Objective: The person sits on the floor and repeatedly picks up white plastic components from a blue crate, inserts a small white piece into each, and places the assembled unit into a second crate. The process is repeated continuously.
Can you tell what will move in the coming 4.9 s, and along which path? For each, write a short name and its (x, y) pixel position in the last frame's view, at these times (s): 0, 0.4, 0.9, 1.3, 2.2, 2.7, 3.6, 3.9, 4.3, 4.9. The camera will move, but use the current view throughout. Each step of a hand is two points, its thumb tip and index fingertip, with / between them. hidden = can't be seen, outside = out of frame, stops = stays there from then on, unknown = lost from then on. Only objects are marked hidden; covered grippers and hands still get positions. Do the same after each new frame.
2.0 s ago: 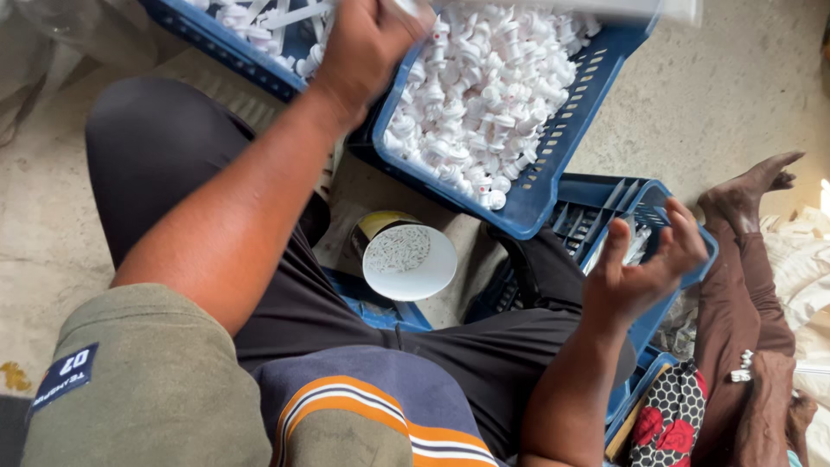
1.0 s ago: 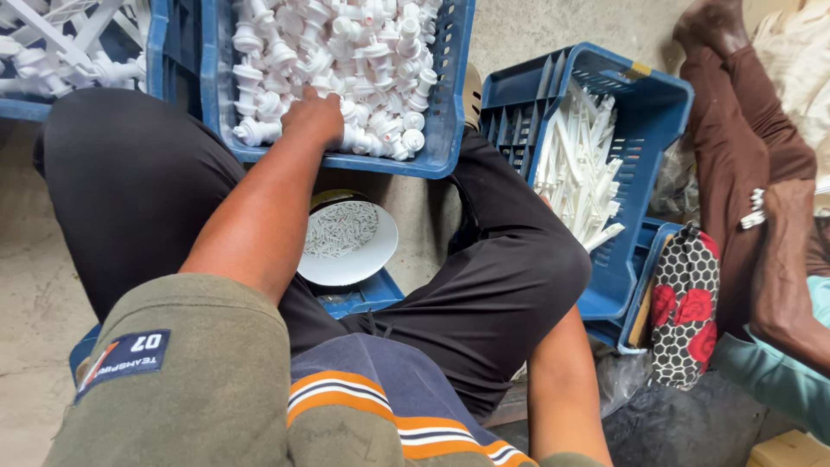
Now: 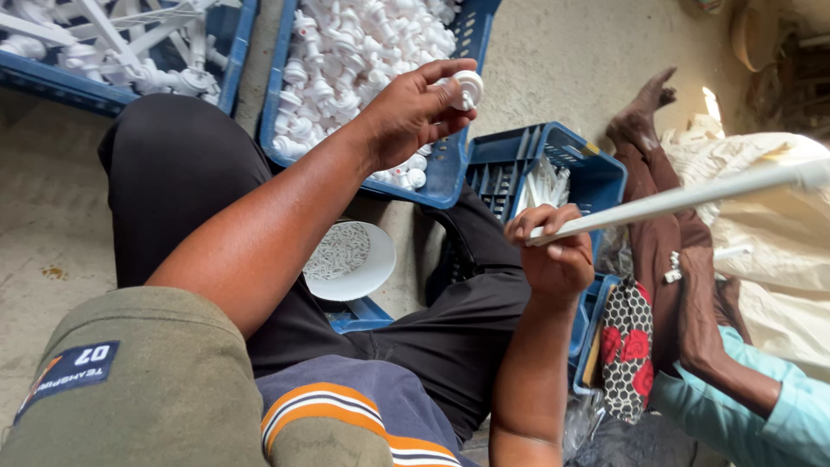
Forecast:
white plastic valve body: (464, 90) (446, 106) (448, 121) (447, 120) (454, 159) (460, 163) (458, 164) (459, 166) (464, 166) (464, 170)
long white plastic lever arm: (681, 198) (644, 143) (556, 160) (486, 160) (474, 218) (476, 206) (479, 201) (478, 210) (478, 203) (477, 225)
left hand: (459, 90)/(471, 67) (458, 137)/(447, 93) (473, 148)/(461, 101) (473, 150)/(474, 110) (472, 175)/(468, 153) (474, 180)/(472, 158) (473, 185)/(460, 160) (476, 186)/(458, 158) (476, 183)/(462, 156) (467, 184)/(460, 159)
right hand: (556, 250)/(548, 231) (558, 185)/(558, 175) (537, 177)/(527, 167) (488, 196)/(493, 165) (475, 207)/(482, 172) (473, 193)/(480, 171) (471, 194)/(487, 161) (473, 190)/(483, 156) (474, 189)/(484, 156) (465, 190)/(483, 161)

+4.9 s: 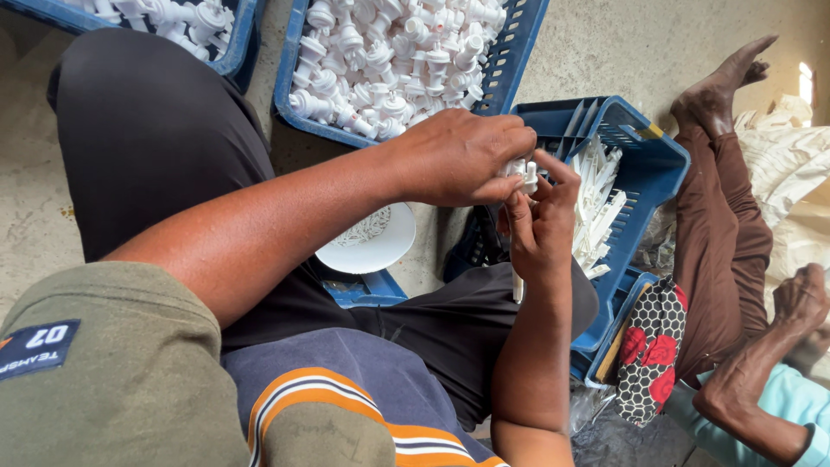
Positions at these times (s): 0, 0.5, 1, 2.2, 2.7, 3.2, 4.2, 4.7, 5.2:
white plastic valve body: (516, 170) (504, 168) (489, 160) (489, 155) (488, 157) (487, 157) (485, 159) (497, 167) (497, 168)
long white plastic lever arm: (519, 231) (514, 229) (505, 232) (499, 207) (504, 231) (501, 230) (501, 242) (502, 232) (503, 233)
small white pin: hidden hidden hidden (435, 265) (533, 191) (498, 173) (500, 177) stops
left hand: (517, 187)/(514, 155) (494, 185)/(492, 159) (489, 180)/(493, 149) (486, 174)/(490, 144) (487, 176)/(486, 145) (485, 179)/(482, 146) (483, 178)/(476, 149) (492, 188)/(487, 156) (493, 187)/(488, 157)
right hand: (512, 190)/(539, 158) (491, 186)/(507, 159) (390, 260)/(379, 257) (446, 275)/(458, 266) (534, 192)/(549, 184) (496, 176)/(506, 182) (487, 180)/(489, 175) (505, 188)/(509, 180) (502, 188)/(510, 177)

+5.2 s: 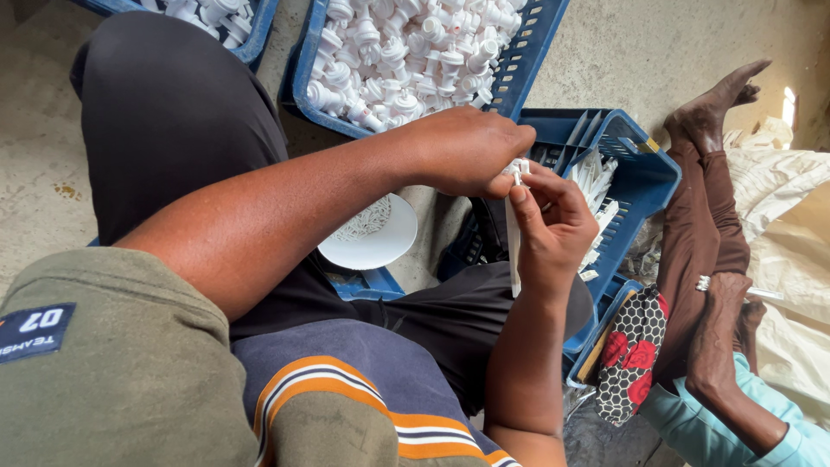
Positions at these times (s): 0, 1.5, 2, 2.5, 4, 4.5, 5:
long white plastic lever arm: (514, 233) (546, 191) hidden hidden hidden hidden hidden
white plastic valve body: hidden hidden hidden hidden hidden (467, 95) (520, 114)
long white plastic lever arm: hidden hidden hidden hidden (682, 254) (693, 171) (722, 423)
left hand: (507, 187)/(503, 157) (519, 167)/(548, 152) unknown
right hand: (517, 189)/(525, 178) (523, 181)/(552, 176) (635, 166)/(707, 150) (626, 202)/(634, 193) (657, 274)/(647, 251) (643, 224)/(635, 181) (699, 400)/(684, 396)

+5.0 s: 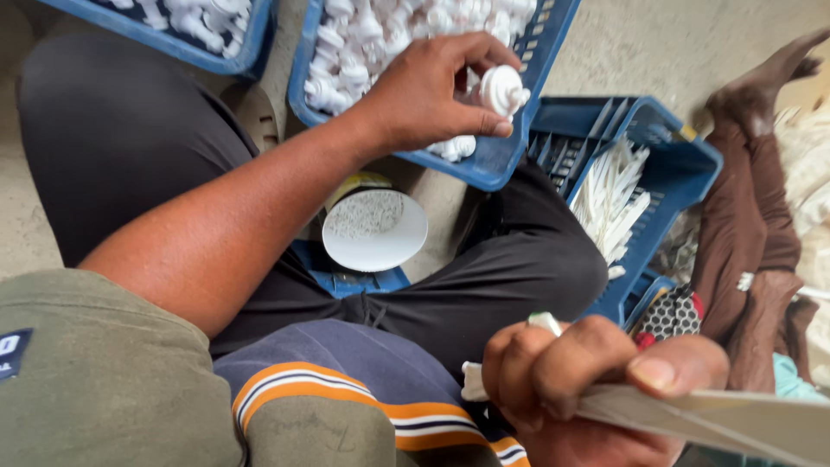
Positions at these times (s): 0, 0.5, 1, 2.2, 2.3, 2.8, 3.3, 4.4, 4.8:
white plastic valve body: (501, 91) (498, 64) (493, 91) (513, 178) (515, 181) (516, 159) (522, 166) (504, 152) (502, 155)
long white plastic lever arm: (694, 418) (550, 157) (534, 166) (522, 230) (522, 233) (531, 227) (522, 228) (527, 192) (524, 188)
left hand: (504, 130)/(512, 67) (509, 110)/(521, 56) (514, 134)/(522, 91) (536, 209)/(529, 167) (536, 211)/(528, 164) (525, 189)/(545, 148) (529, 197)/(533, 155) (508, 185)/(514, 144) (503, 184)/(510, 139)
right hand: (670, 392)/(653, 388) (548, 212)/(560, 174) (531, 220)/(545, 171) (530, 202)/(530, 178) (531, 203)/(528, 181) (549, 203)/(556, 172) (538, 194)/(543, 172) (523, 192)/(526, 160) (520, 189)/(521, 158)

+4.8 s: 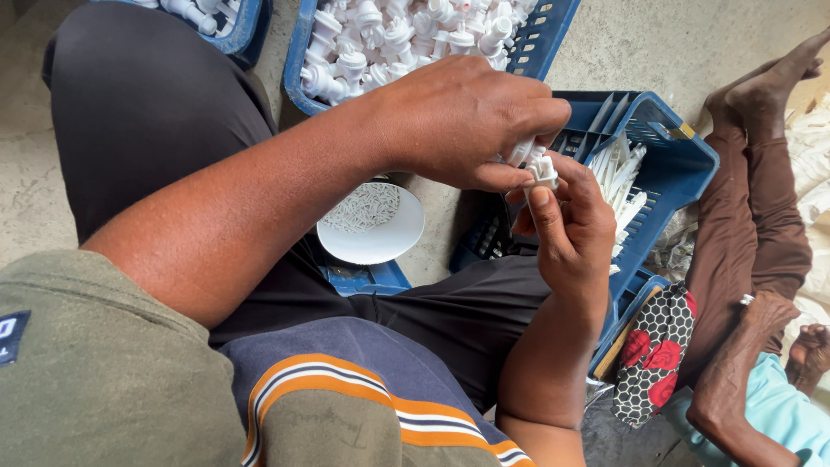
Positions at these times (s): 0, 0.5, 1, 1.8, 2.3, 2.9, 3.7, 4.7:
white plastic valve body: (523, 153) (516, 161) (505, 160) (518, 151) (517, 155) (515, 155) (511, 150) (513, 134)
long white plastic lever arm: (541, 188) (528, 190) (516, 186) (523, 194) (521, 209) (519, 226) (520, 225) (530, 223)
left hand: (521, 183)/(533, 137) (510, 180)/(516, 143) (504, 188)/(506, 148) (523, 179)/(513, 142) (523, 183)/(514, 146) (526, 193)/(528, 142) (509, 181)/(516, 132) (529, 166)/(523, 137)
right hand: (538, 189)/(539, 157) (525, 186)/(527, 162) (515, 176)/(512, 165) (533, 178)/(533, 159) (534, 175)/(531, 166) (528, 177)/(523, 156) (513, 175)/(512, 155) (527, 166)/(514, 153)

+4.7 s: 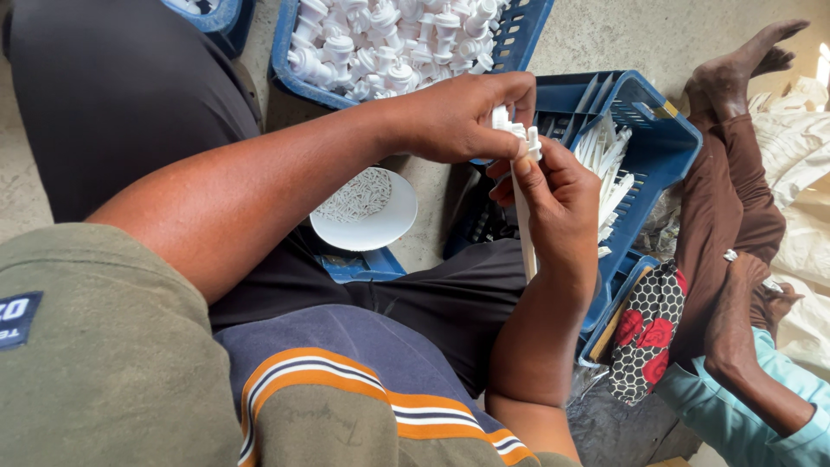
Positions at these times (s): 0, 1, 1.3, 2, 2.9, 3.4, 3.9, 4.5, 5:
white plastic valve body: (506, 122) (526, 75) (531, 82) (527, 121) (506, 110) (507, 124) (516, 130) (512, 133) (512, 126)
long white plastic lever arm: (524, 210) (546, 170) (544, 173) (536, 213) (523, 207) (517, 207) stops
small white pin: hidden hidden hidden (574, 268) (579, 181) hidden hidden hidden hidden
left hand: (523, 154)/(516, 125) (546, 105)/(536, 66) (545, 107)/(536, 71) (545, 154)/(543, 114) (526, 142)/(523, 108) (520, 153)/(523, 118) (527, 173)/(536, 124) (510, 163)/(524, 121) (519, 160)/(522, 122)
right hand: (520, 153)/(507, 141) (320, 187)/(330, 166) (331, 181)/(342, 164) (580, 274)/(581, 249) (599, 176)/(600, 157) (544, 171)/(525, 147) (531, 165)/(510, 161) (530, 161)/(502, 163) (528, 160)/(503, 160)

